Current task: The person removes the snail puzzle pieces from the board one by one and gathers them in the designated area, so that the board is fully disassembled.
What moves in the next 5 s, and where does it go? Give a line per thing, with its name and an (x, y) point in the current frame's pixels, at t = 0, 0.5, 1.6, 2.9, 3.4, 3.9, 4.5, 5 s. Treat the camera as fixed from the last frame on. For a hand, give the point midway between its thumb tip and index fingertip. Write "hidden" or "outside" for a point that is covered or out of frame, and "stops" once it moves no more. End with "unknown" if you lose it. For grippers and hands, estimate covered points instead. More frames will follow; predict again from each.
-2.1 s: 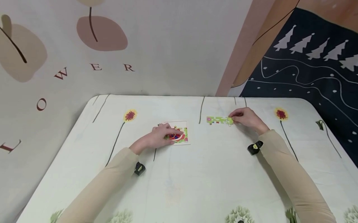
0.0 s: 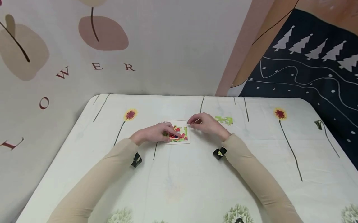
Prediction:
green puzzle edge piece with red tab: (183, 130) (183, 130) (184, 130) (193, 128) (200, 127) (208, 126) (217, 127) (223, 128)
right hand: (185, 125) (180, 127) (181, 128) (191, 124) (198, 124) (206, 123) (215, 123) (222, 124)

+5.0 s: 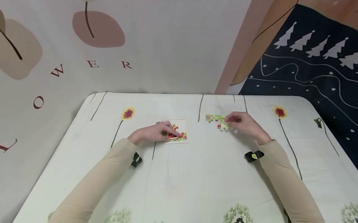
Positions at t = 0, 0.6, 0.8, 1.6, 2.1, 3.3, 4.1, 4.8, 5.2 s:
left hand: (171, 139) (170, 139) (171, 139) (171, 139) (171, 139) (163, 137) stops
right hand: (222, 123) (226, 123) (227, 124) (226, 124) (228, 123) (203, 120) (186, 125) (173, 127) (170, 127)

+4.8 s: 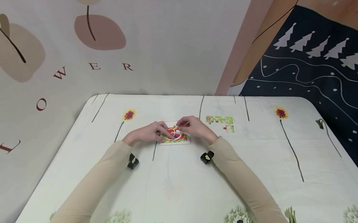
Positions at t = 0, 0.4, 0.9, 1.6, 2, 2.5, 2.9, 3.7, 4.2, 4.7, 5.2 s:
multicolored snail shell center puzzle piece: (175, 131) (174, 131) (175, 131) (175, 130) (175, 130) (178, 128) (182, 128) (193, 129) (200, 128) (207, 126) (213, 125)
right hand: (173, 128) (171, 128) (171, 129) (171, 127) (172, 126) (175, 125) (180, 124) (191, 124) (198, 123) (206, 120) (212, 119)

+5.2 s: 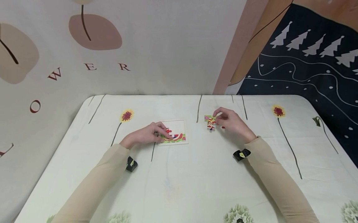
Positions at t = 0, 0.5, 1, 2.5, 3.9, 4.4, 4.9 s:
multicolored snail shell center puzzle piece: (211, 125) (217, 125) (218, 126) stops
right hand: (210, 118) (214, 120) (216, 121) (215, 124) (179, 129) (170, 129) (163, 130)

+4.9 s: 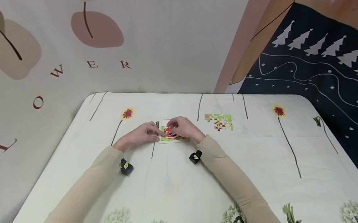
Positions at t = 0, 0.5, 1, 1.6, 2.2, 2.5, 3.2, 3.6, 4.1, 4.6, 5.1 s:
green puzzle edge piece with red shell patch: (167, 129) (166, 129) (168, 127) (176, 124) (182, 123) (187, 122) (199, 122) (204, 123) (209, 123) stops
right hand: (164, 128) (163, 127) (165, 125) (173, 122) (179, 120) (185, 119) (197, 119) (202, 119) (207, 120) stops

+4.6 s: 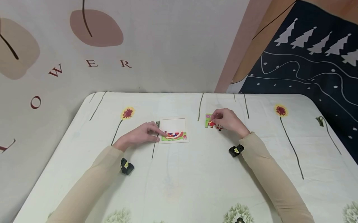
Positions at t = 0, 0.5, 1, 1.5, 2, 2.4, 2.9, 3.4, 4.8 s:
left hand: (157, 139) (157, 139) (157, 139) (157, 139) (158, 139) (162, 137) (167, 136) stops
right hand: (208, 121) (208, 121) (208, 121) (208, 122) (202, 122) (191, 128) (181, 132) stops

